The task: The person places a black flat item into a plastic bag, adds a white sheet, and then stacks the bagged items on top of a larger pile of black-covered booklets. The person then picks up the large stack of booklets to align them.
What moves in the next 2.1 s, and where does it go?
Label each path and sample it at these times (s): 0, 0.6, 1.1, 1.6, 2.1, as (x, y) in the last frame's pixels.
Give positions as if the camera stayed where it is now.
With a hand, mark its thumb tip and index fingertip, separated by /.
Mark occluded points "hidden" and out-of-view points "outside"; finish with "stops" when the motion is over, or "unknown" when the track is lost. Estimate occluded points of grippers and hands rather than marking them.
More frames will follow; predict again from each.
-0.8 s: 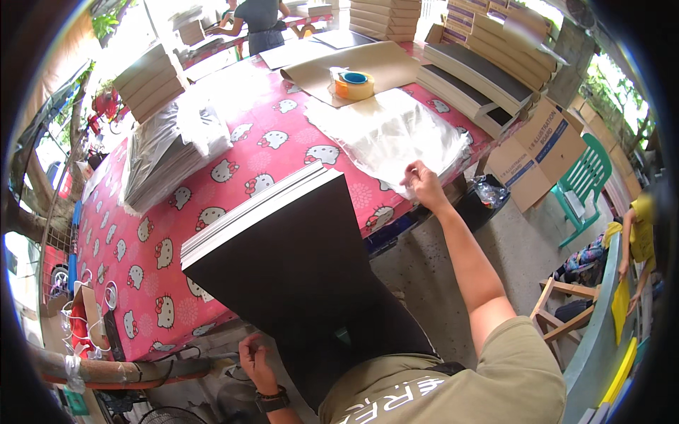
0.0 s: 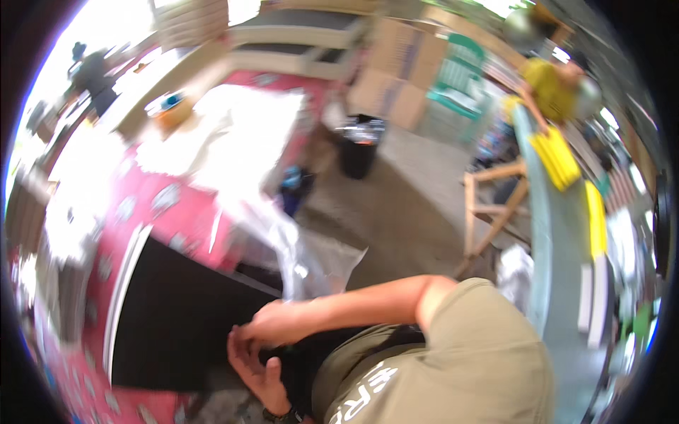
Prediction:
clear plastic bag: (292, 252) (281, 261) (263, 297) (280, 314) (256, 333)
left hand: (266, 357)/(236, 339) (226, 360)/(223, 348) (258, 380)/(251, 367) (270, 388)/(271, 377) outside/(226, 390)
right hand: (263, 343)/(249, 337) (241, 358)/(241, 350) (231, 331)/(233, 343) (237, 381)/(235, 371) (273, 285)/(241, 294)

